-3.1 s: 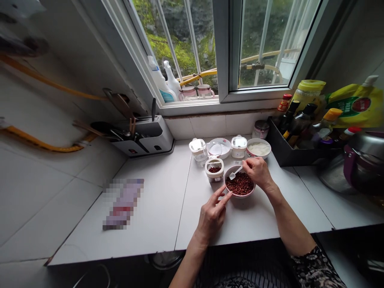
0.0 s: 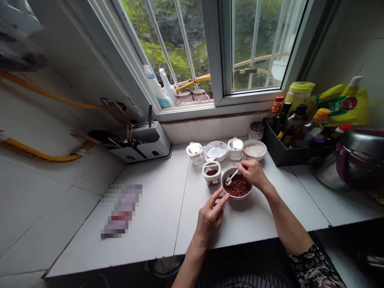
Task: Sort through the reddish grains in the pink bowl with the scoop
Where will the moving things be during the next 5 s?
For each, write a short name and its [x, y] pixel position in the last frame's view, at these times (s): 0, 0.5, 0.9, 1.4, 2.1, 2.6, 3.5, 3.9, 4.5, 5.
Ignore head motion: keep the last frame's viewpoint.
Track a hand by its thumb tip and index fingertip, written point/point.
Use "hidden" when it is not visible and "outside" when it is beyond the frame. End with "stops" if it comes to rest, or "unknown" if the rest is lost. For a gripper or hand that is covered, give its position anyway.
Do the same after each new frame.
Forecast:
small white plastic scoop: [232, 177] [232, 177] [232, 178] [231, 177] [228, 163] [231, 167] [231, 179] [230, 178] [231, 175] [222, 165]
right hand: [238, 164]/[245, 174] [237, 164]/[243, 174] [237, 164]/[243, 174] [238, 164]/[245, 173] [238, 155]/[239, 166] [242, 157]/[243, 168] [236, 164]/[243, 175] [236, 164]/[244, 174] [238, 161]/[243, 172] [229, 159]/[231, 168]

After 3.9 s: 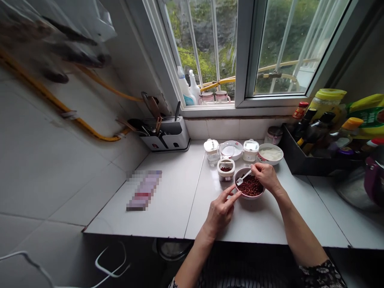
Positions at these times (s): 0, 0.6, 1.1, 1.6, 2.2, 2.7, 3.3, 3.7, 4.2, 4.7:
small white plastic scoop: [243, 178] [245, 175] [237, 164] [251, 174] [248, 179] [247, 176] [241, 162] [238, 162] [245, 179] [246, 176]
right hand: [251, 165]/[258, 176] [253, 163]/[257, 174] [245, 159]/[245, 168] [259, 162]/[264, 172] [254, 166]/[263, 176] [255, 164]/[260, 175] [251, 155]/[251, 166] [246, 159]/[246, 168] [249, 167]/[255, 177] [254, 164]/[260, 175]

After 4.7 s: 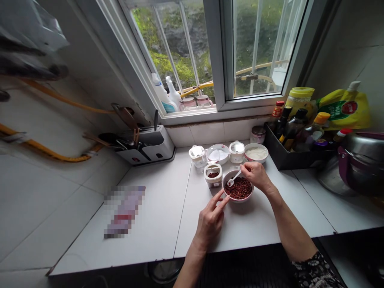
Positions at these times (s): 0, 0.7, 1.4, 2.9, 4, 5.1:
small white plastic scoop: [234, 178] [233, 178] [218, 170] [232, 181] [227, 167] [233, 182]
right hand: [240, 165]/[248, 176] [241, 165]/[248, 175] [224, 165]/[228, 173] [236, 168]/[244, 178] [237, 157]/[238, 168] [237, 169]/[246, 179]

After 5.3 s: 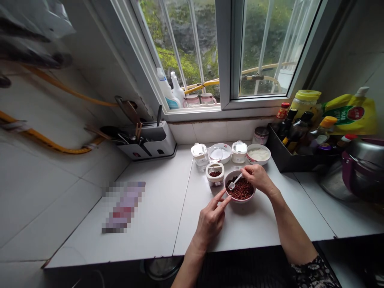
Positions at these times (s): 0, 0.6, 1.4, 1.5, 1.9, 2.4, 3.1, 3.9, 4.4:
small white plastic scoop: [235, 182] [235, 179] [226, 167] [230, 167] [234, 182] [236, 179] [233, 182] [235, 172] [223, 168]
right hand: [241, 169]/[250, 178] [243, 166]/[249, 177] [233, 165]/[234, 172] [241, 161]/[241, 170] [238, 170]/[244, 180] [242, 167]/[249, 177] [239, 170]/[247, 179] [243, 161]/[246, 172] [230, 164]/[231, 172]

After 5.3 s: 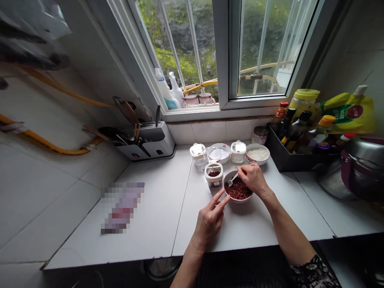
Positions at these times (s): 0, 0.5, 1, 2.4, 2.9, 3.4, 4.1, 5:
small white plastic scoop: [233, 179] [233, 180] [233, 179] [224, 167] [234, 180] stops
right hand: [237, 168]/[241, 178] [238, 167]/[243, 177] [241, 166]/[247, 177] [233, 162]/[234, 171] [239, 167]/[244, 178] [239, 167]/[246, 178] stops

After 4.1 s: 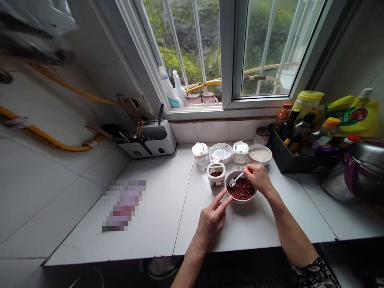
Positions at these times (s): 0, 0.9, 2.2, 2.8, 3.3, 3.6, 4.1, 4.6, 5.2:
small white plastic scoop: [236, 179] [236, 178] [227, 165] [237, 185] [237, 182] [238, 182] [237, 183] [237, 175] [225, 168]
right hand: [244, 166]/[250, 177] [244, 165]/[250, 177] [233, 158]/[236, 168] [241, 171]/[251, 181] [244, 169]/[253, 178] [243, 169]/[251, 179] [243, 169]/[251, 179] [246, 163]/[249, 174] [234, 163]/[235, 172]

